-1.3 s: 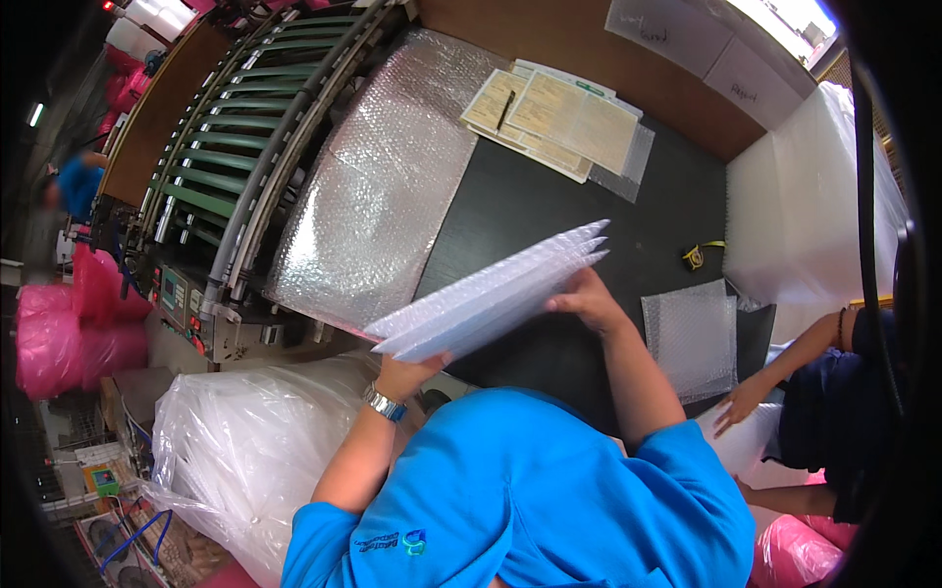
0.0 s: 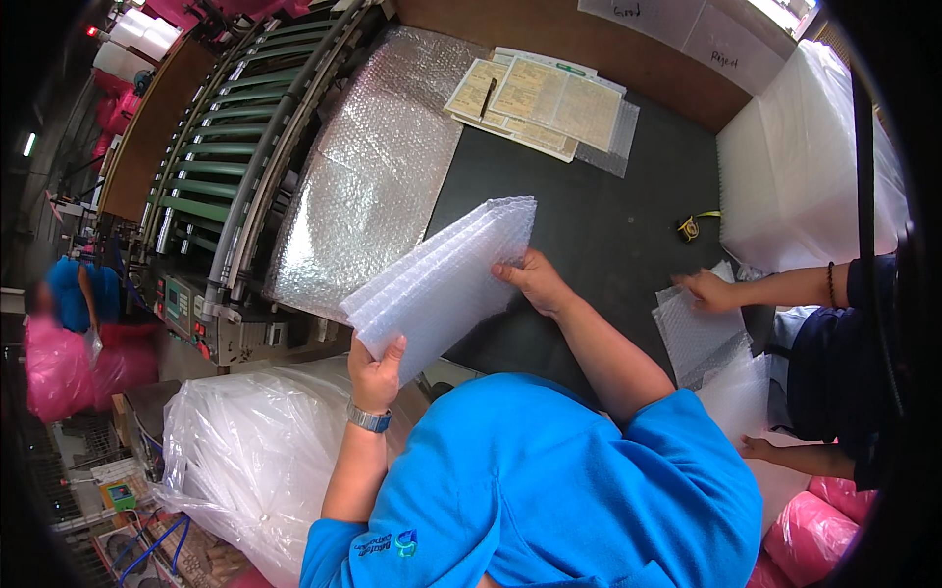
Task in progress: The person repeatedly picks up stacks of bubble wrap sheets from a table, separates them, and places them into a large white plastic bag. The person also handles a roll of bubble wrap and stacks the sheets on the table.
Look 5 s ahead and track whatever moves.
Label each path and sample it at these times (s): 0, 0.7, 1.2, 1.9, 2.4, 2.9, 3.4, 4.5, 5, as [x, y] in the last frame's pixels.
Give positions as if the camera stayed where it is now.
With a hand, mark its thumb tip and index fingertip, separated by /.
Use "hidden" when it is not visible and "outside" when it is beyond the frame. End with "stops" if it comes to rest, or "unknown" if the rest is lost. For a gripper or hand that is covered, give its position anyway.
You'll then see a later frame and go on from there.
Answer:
stack of bubble wrap sheets: [442, 284] [455, 287] [461, 285] [403, 278] [400, 277] [406, 291] [403, 290] [409, 295] [405, 246]
left hand: [402, 338]/[382, 316] [403, 353]/[389, 333] [407, 351]/[393, 329] [353, 321]/[376, 311] [352, 322]/[374, 311] [348, 325]/[369, 314] [346, 316]/[367, 308] [406, 330]/[418, 322] [365, 378]/[357, 359]
right hand: [493, 270]/[487, 254] [491, 271]/[485, 255] [491, 272]/[485, 257] [517, 249]/[496, 237] [508, 262]/[489, 253] [501, 258]/[495, 236] [486, 304]/[480, 284] [499, 296]/[498, 268] [512, 242]/[503, 211]

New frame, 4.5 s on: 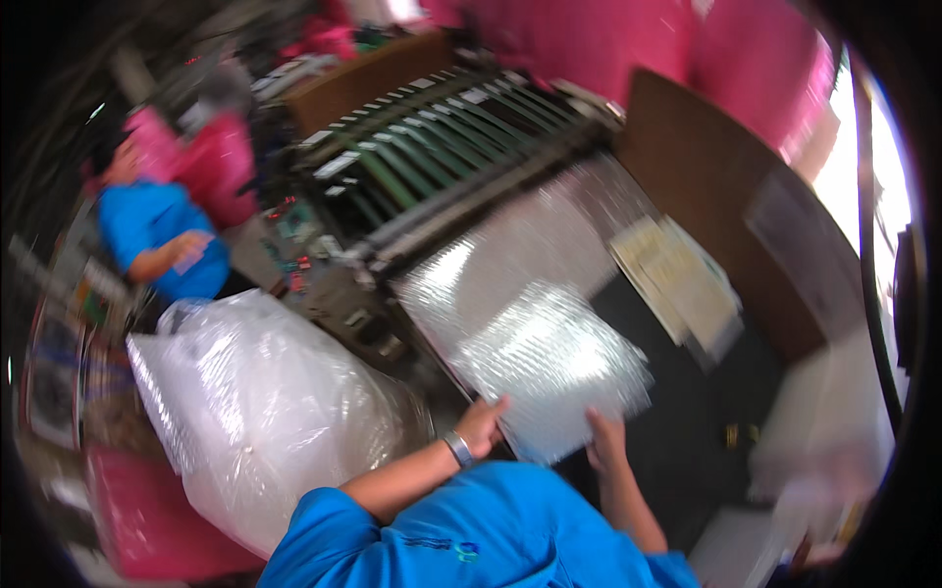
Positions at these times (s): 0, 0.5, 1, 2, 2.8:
stack of bubble wrap sheets: [552, 370] [568, 335] [647, 414] [670, 465] hidden
single bubble wrap sheet: [191, 370] [191, 370] [191, 370] [191, 370] [259, 315]
left hand: [507, 394]/[515, 395] [445, 408]/[440, 390] [391, 465]/[391, 451] [376, 516]/[368, 507] [236, 463]/[240, 461]
right hand: [589, 413]/[596, 393] [624, 379]/[626, 353] [659, 446]/[665, 438] [504, 443]/[503, 421] [278, 362]/[284, 336]

